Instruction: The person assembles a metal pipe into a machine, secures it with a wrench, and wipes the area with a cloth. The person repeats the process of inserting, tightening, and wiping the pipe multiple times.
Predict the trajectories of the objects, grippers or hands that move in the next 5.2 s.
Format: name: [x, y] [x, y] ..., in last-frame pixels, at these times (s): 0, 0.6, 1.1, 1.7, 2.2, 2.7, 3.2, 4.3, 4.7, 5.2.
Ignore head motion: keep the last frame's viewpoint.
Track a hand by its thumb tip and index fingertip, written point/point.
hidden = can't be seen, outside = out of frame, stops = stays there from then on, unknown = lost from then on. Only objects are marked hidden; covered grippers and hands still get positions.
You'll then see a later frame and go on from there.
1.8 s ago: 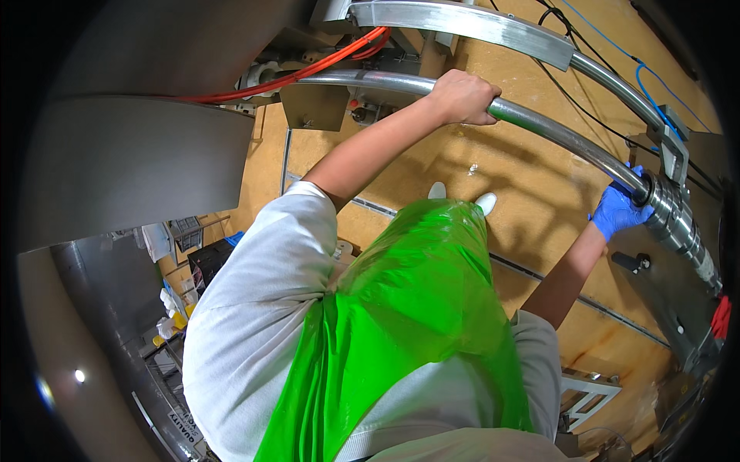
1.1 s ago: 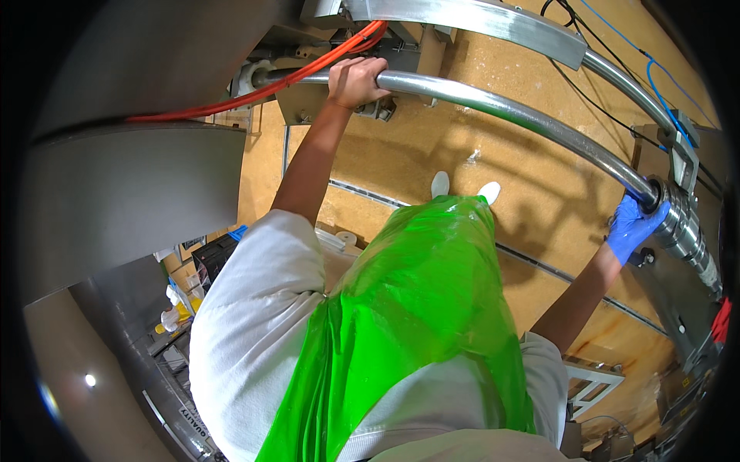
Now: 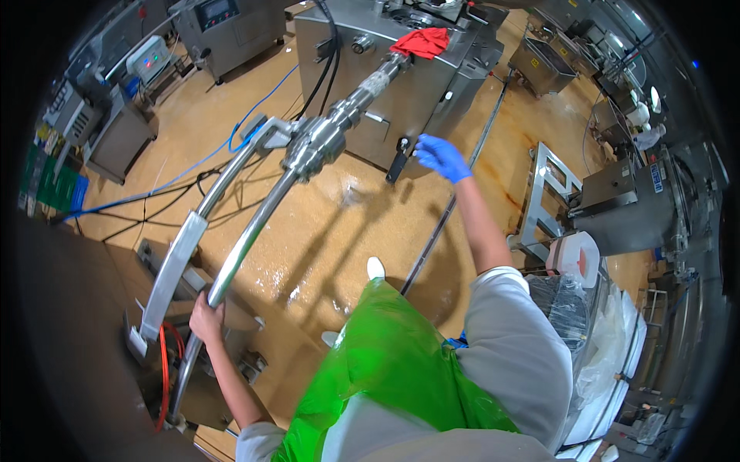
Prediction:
long steel hook wrench: [472, 65] [484, 65] [493, 71] [395, 136] [329, 202] [329, 206] [340, 204] [328, 191] [329, 186] [325, 185]
left hand: [220, 305]/[203, 295] [212, 321]/[195, 316] [223, 294]/[206, 277] [259, 238]/[250, 236] [261, 234]/[254, 231] [260, 233]/[254, 230] [261, 234]/[255, 232] [211, 328]/[202, 329] stops
right hand: [422, 135]/[418, 140] [472, 68]/[486, 70] [490, 81]/[489, 85] [442, 161]/[436, 155] [391, 201]/[383, 189] [384, 203]/[376, 191] [386, 213]/[379, 203] [380, 179]/[385, 178] [378, 167]/[385, 164] [375, 166]/[381, 161]

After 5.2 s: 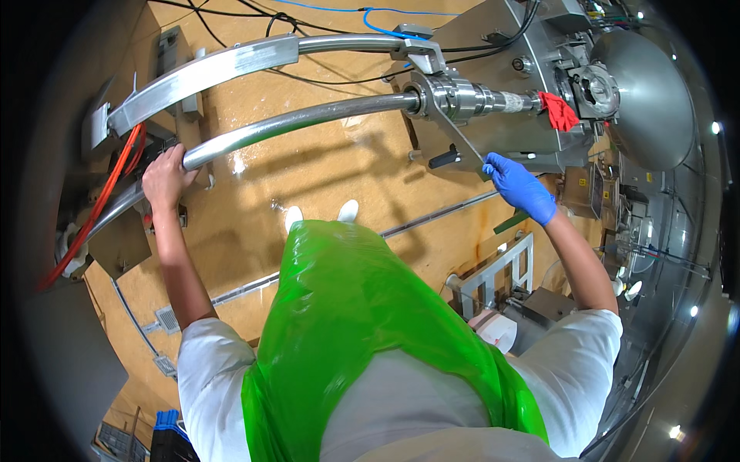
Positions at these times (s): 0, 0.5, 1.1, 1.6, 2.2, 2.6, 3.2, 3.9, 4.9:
long steel hook wrench: [467, 152] [457, 160] [445, 165] [435, 165] [431, 162] [428, 160] [424, 164] [469, 179] [418, 138]
left hand: [192, 163]/[180, 157] [191, 170]/[180, 161] [190, 167]/[179, 160] [193, 164]/[180, 160] [194, 161]/[180, 158] [193, 162]/[179, 159] [191, 163]/[178, 160] [284, 165]/[277, 130] [431, 117]/[422, 114]
right hand: [484, 167]/[487, 166] [472, 179]/[474, 177] [459, 192]/[458, 189] [445, 197]/[444, 190] [440, 195]/[440, 187] [434, 194]/[436, 187] [432, 194]/[435, 187] [474, 211]/[470, 203] [406, 135]/[403, 139]

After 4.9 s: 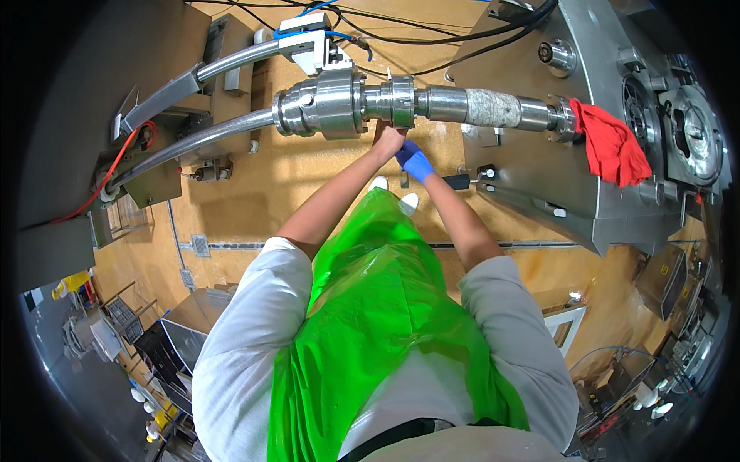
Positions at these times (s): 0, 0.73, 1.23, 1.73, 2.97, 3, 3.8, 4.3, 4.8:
long steel hook wrench: [400, 150] [402, 140] [399, 153] [398, 173] [405, 202] [405, 203] [411, 203] [409, 208] [465, 242]
left hand: [412, 124]/[406, 121] [412, 124]/[410, 122] [413, 131]/[414, 131] [416, 129]/[416, 128] [413, 140]/[409, 146] [412, 140]/[409, 146] [420, 142]/[411, 154] [415, 153]/[411, 158] [465, 207]/[461, 216]
right hand: [389, 144]/[392, 148] [388, 133]/[387, 125] [388, 147]/[389, 141] [392, 175]/[394, 178] [393, 214]/[396, 224] [393, 214]/[397, 223] [400, 224]/[399, 226] [391, 230]/[399, 228] [456, 271]/[465, 282]

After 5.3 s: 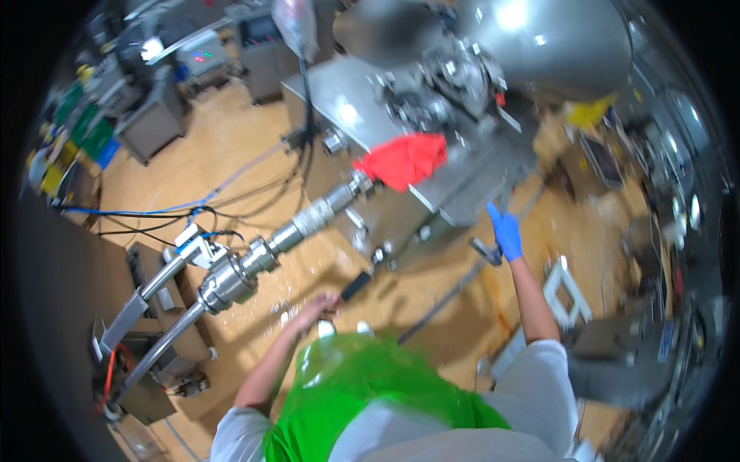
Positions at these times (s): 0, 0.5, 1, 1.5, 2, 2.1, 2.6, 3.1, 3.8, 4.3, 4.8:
long steel hook wrench: [502, 211] [472, 220] [331, 290] [320, 301] [320, 296] [314, 286] [316, 284] [309, 271] [325, 305] [271, 335] [274, 336]
left hand: [336, 297]/[339, 299] [303, 336]/[305, 335] [324, 270]/[313, 276] [310, 275]/[301, 282] [289, 257]/[272, 250] [282, 228]/[268, 227] [290, 224]/[279, 235] [290, 232]/[275, 241] [227, 272]/[212, 256] [225, 304]/[204, 280] [223, 297]/[213, 275]
right hand: [486, 210]/[493, 225] [478, 197]/[478, 203] [358, 308]/[353, 293] [332, 323]/[331, 307] [324, 314]/[329, 315] [321, 309]/[327, 313] [321, 305]/[328, 306] [303, 280]/[305, 281] [334, 336]/[332, 332] [285, 361]/[287, 357] [278, 355]/[293, 363]

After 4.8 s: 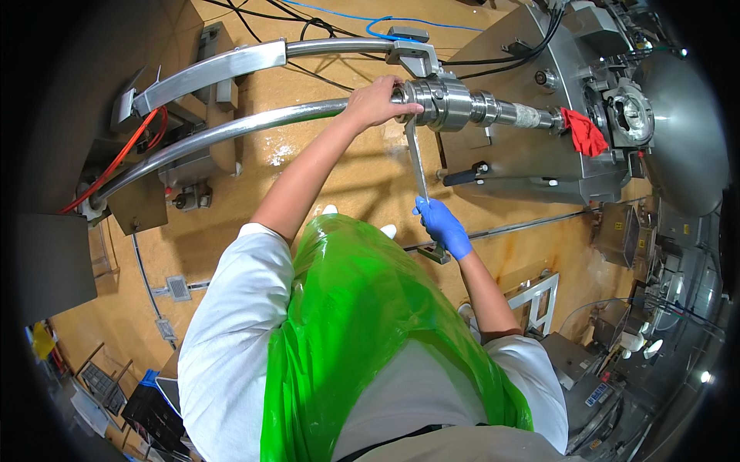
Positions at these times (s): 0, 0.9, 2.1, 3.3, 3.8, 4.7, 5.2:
long steel hook wrench: [420, 179] [410, 172] [404, 170] [438, 192] [448, 172] [428, 148] [437, 159]
left hand: [420, 112]/[394, 84] [417, 119]/[394, 104] [413, 127]/[396, 112] [438, 169]/[437, 121] [460, 158]/[453, 170] [432, 128]/[428, 132] [461, 133]/[452, 141]
right hand: [417, 199]/[417, 214] [403, 199]/[404, 203] [397, 197]/[400, 199] [426, 210]/[422, 213] [439, 189]/[436, 196] [418, 136]/[415, 134] [417, 161]/[416, 158]

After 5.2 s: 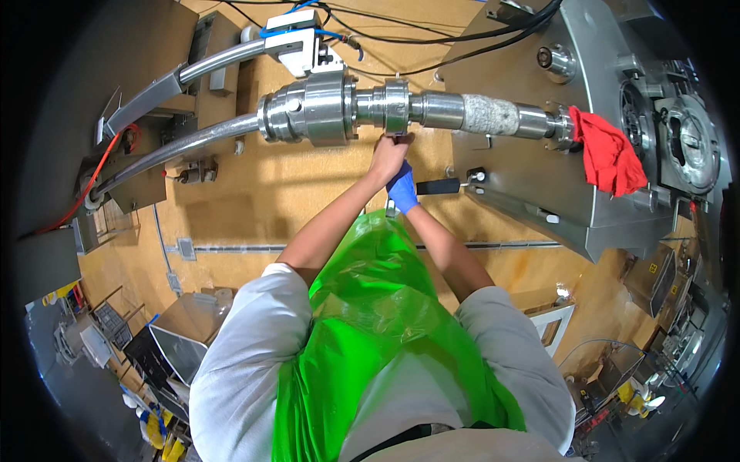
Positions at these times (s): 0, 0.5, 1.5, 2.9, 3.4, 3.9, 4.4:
long steel hook wrench: [393, 165] [394, 154] [420, 183] [314, 215] [314, 214] [330, 194] [333, 178]
left hand: [412, 135]/[404, 145] [409, 121]/[403, 133] [402, 141]/[420, 158] [292, 154]/[295, 85] [293, 154]/[293, 86] [291, 130]/[303, 125] [290, 131]/[306, 119]
right hand: [377, 164]/[380, 159] [377, 148]/[380, 143] [425, 195]/[423, 199] [315, 257]/[325, 260] [314, 251]/[319, 253] [326, 228]/[333, 223] [330, 215]/[338, 210]

